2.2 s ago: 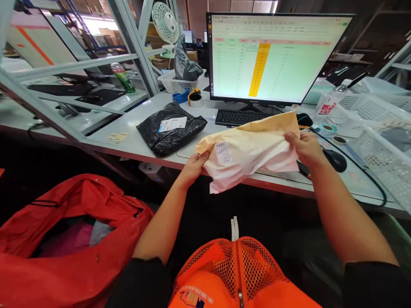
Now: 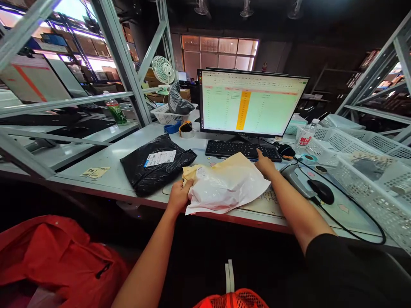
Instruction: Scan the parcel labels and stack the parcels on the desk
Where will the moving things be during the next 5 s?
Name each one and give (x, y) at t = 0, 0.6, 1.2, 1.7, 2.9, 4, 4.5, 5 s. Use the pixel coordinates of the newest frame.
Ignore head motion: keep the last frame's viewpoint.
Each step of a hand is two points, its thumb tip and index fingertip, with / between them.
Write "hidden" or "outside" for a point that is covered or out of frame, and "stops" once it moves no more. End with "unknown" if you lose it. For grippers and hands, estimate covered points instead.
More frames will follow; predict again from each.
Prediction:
cream and white labelled pouch: (225, 186) (222, 195) hidden hidden hidden hidden hidden hidden
grey barcode scanner: (298, 180) (298, 180) (298, 180) (298, 180) (269, 165) (298, 178) stops
black plastic mailer bag: (157, 163) (157, 163) (157, 163) (157, 161) (210, 183) (201, 180) (206, 179) (210, 178)
left hand: (195, 178)/(195, 183) (193, 176)/(195, 177) (201, 181)/(201, 182) (174, 170)/(169, 164) (258, 232)/(250, 203) (202, 209)/(204, 187) unknown
right hand: (257, 163)/(258, 154) (226, 177)/(222, 173) unknown

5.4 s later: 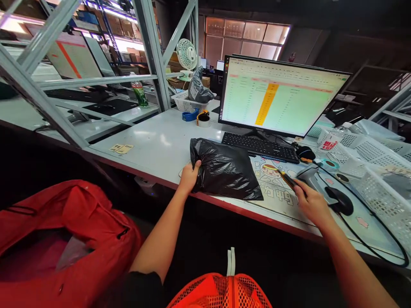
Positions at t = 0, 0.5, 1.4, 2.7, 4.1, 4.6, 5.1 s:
black plastic mailer bag: (225, 169) (226, 172) (223, 173) (235, 182) hidden (222, 294) (236, 305)
black and yellow utility knife: (287, 179) (261, 170) (299, 194) stops
flat cream and white pouch: hidden hidden hidden hidden hidden (245, 157) (241, 165)
left hand: (201, 160)/(199, 171) (203, 160)/(200, 170) (234, 176)/(230, 180) (194, 196)/(190, 185) unknown
right hand: (293, 187)/(289, 180) (262, 171)/(256, 167) (218, 162)/(217, 155) (202, 198)/(201, 182) unknown

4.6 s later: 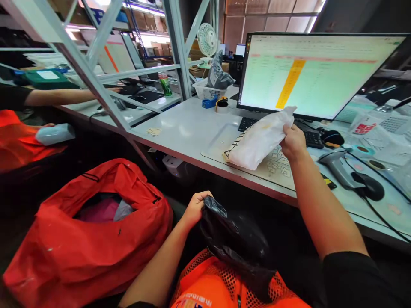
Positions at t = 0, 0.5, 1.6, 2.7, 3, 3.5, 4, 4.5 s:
black plastic mailer bag: (236, 242) (247, 250) hidden hidden hidden hidden hidden hidden
flat cream and white pouch: (262, 139) (258, 142) (248, 153) (245, 154) (247, 154) (240, 154) (245, 154) (251, 157)
left hand: (214, 201)/(209, 206) (226, 208)/(223, 213) (242, 166)/(243, 154) (251, 173)/(251, 170) (252, 165)/(252, 165) (251, 168)/(250, 164) (244, 171)/(242, 173) (235, 177)/(236, 168)
right hand: (280, 125)/(280, 125) (240, 154)/(236, 157) unknown

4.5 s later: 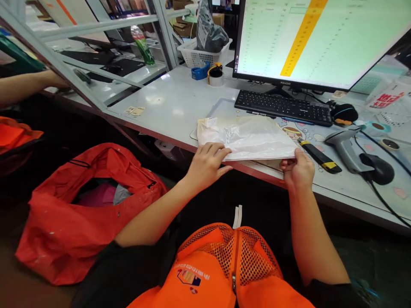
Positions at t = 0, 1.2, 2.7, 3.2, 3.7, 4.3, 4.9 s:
flat cream and white pouch: (245, 139) (262, 137) (257, 137) (274, 130) (269, 136) (255, 135) (222, 129)
left hand: (227, 163)/(227, 153) (207, 155)/(209, 158) (252, 160)/(247, 161) (262, 116)/(255, 128) (264, 131)/(264, 127) (245, 135)/(250, 127) unknown
right hand: (295, 144)/(295, 153) (288, 150)/(286, 157) (300, 151)/(291, 160) unknown

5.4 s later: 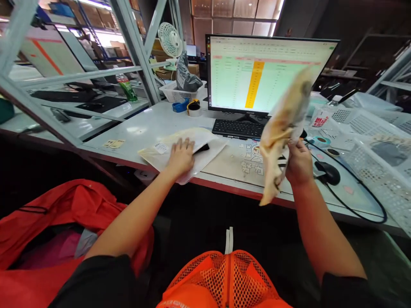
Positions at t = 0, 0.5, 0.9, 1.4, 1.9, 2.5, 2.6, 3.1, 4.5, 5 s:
grey barcode scanner: (316, 171) (316, 171) (316, 171) (316, 171) (316, 171) (316, 171) hidden hidden hidden (291, 138)
flat cream and white pouch: (182, 152) (187, 154) (181, 156) (176, 167) (191, 181) (195, 170) (194, 165) (211, 153) stops
cream pouch with black lettering: (286, 133) (248, 160) (248, 160) (248, 160) (248, 160) (257, 151) (267, 147) (250, 147) (242, 190) (232, 222)
left hand: (193, 156)/(194, 143) (161, 172)/(162, 183) (172, 186)/(171, 197) (164, 203)/(164, 216) (184, 237)/(183, 246) (206, 164)/(203, 150) (202, 154)/(196, 143) (214, 125)/(210, 136) (231, 149)/(232, 151) (237, 198)/(229, 201)
right hand: (287, 139)/(284, 141) (249, 158)/(250, 153) (164, 190)/(172, 201) (198, 166)/(202, 173) (228, 140)/(228, 144) (271, 172)/(268, 164) (290, 155)/(286, 154) (292, 141)/(288, 146) unknown

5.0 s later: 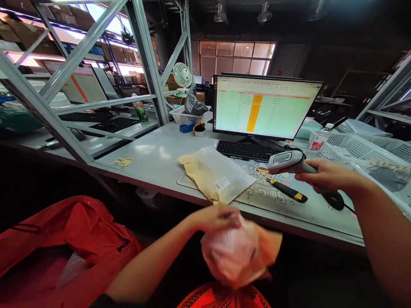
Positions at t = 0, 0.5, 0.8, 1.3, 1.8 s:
grey barcode scanner: (290, 163) (266, 168) (254, 170) (296, 171) (298, 180)
cream pouch with black lettering: (239, 250) (236, 268) (232, 259) (225, 217) (228, 219)
left hand: (242, 222)/(233, 226) (233, 245)/(229, 250) (224, 230)/(223, 237) (221, 203)/(223, 205) (221, 197)/(226, 198)

